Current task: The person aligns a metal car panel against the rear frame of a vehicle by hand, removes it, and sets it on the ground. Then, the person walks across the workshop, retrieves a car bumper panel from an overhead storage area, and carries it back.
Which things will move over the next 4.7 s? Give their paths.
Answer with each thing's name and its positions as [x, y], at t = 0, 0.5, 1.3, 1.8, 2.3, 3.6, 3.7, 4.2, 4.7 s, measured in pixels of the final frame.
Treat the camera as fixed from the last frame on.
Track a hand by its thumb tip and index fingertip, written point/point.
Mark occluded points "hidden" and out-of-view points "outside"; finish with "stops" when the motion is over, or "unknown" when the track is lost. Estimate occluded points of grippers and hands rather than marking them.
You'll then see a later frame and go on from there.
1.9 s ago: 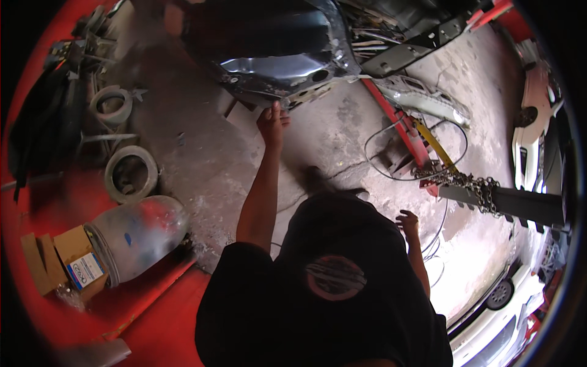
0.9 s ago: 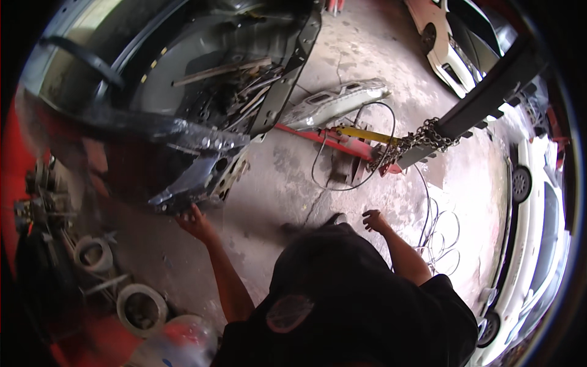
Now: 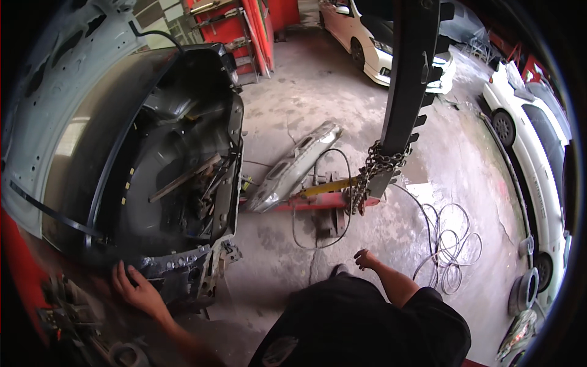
left hand: [129, 267]/[123, 260] [133, 255]/[126, 254] [203, 241]/[198, 234] [317, 288]/[316, 280] [358, 257]/[356, 256] [420, 173]/[420, 176] [415, 171]/[416, 173] [431, 144]/[429, 146] [432, 96]/[431, 98]
right hand: [356, 260]/[354, 256] [370, 261]/[368, 257] [366, 279]/[364, 275] [390, 306]/[389, 303] [429, 296]/[427, 292] [470, 211]/[468, 210] [478, 191]/[476, 191] [472, 158]/[470, 158] [477, 138]/[476, 139]

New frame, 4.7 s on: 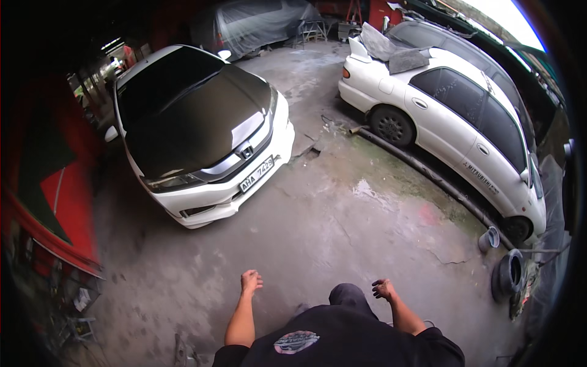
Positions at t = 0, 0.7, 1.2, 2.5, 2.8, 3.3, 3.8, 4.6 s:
left hand: [257, 273]/[257, 271] [275, 266]/[275, 267] [292, 218]/[293, 218] [320, 198]/[321, 201] [321, 201]/[322, 203] [319, 207]/[319, 209] [376, 223]/[374, 226] [480, 264]/[478, 268]
right hand: [373, 287]/[371, 283] [367, 255]/[365, 253] [365, 212]/[362, 211] [369, 275]/[367, 273] [373, 261]/[372, 260] [377, 263]/[377, 261] [406, 296]/[408, 293] [432, 331]/[432, 331]

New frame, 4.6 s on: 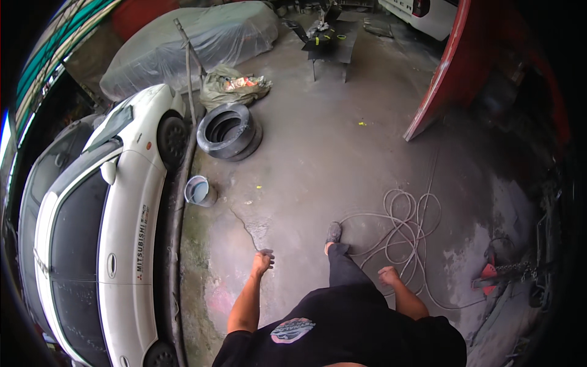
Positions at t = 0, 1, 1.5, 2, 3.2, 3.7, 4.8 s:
left hand: [272, 252]/[275, 249] [251, 126]/[254, 128] [253, 93]/[256, 94] [245, 78]/[246, 80] [244, 49]/[245, 51] [255, 70]/[255, 73] [246, 53]/[246, 55]
right hand: [380, 276]/[378, 273] [325, 102]/[324, 104] [281, 58]/[281, 59] [290, 52]/[289, 54] [266, 41]/[265, 43] [257, 45]/[255, 48] [262, 32]/[261, 34]

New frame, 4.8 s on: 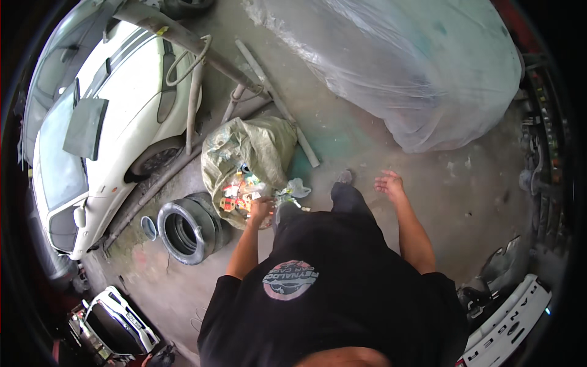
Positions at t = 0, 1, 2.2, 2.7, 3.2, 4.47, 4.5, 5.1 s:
left hand: [270, 199]/[273, 195] [253, 7]/[256, 7] outside outside outside outside outside outside
right hand: [382, 175]/[381, 167] [327, 15]/[323, 15] outside outside outside outside outside outside

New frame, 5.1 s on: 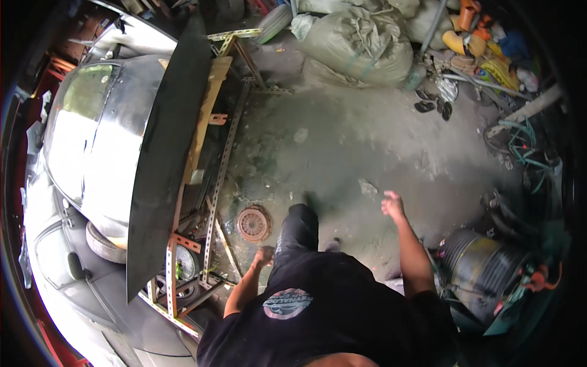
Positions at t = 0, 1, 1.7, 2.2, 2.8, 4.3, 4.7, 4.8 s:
left hand: [273, 249]/[276, 246] outside unknown
right hand: [383, 202]/[383, 191] outside unknown

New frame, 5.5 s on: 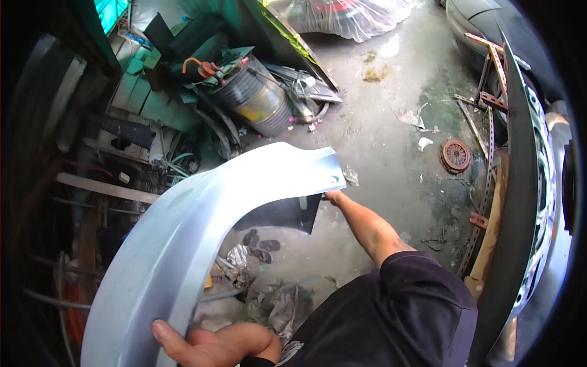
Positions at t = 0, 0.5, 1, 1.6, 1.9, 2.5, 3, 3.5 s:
silver-blue car bumper panel: [156, 257] [210, 138] [259, 41] outside outside outside outside outside
left hand: [143, 330]/[127, 329] [255, 82]/[250, 62] outside outside outside outside outside outside
right hand: [319, 181]/[317, 180] [355, 98]/[355, 97] [394, 40]/[396, 40] outside outside outside outside outside

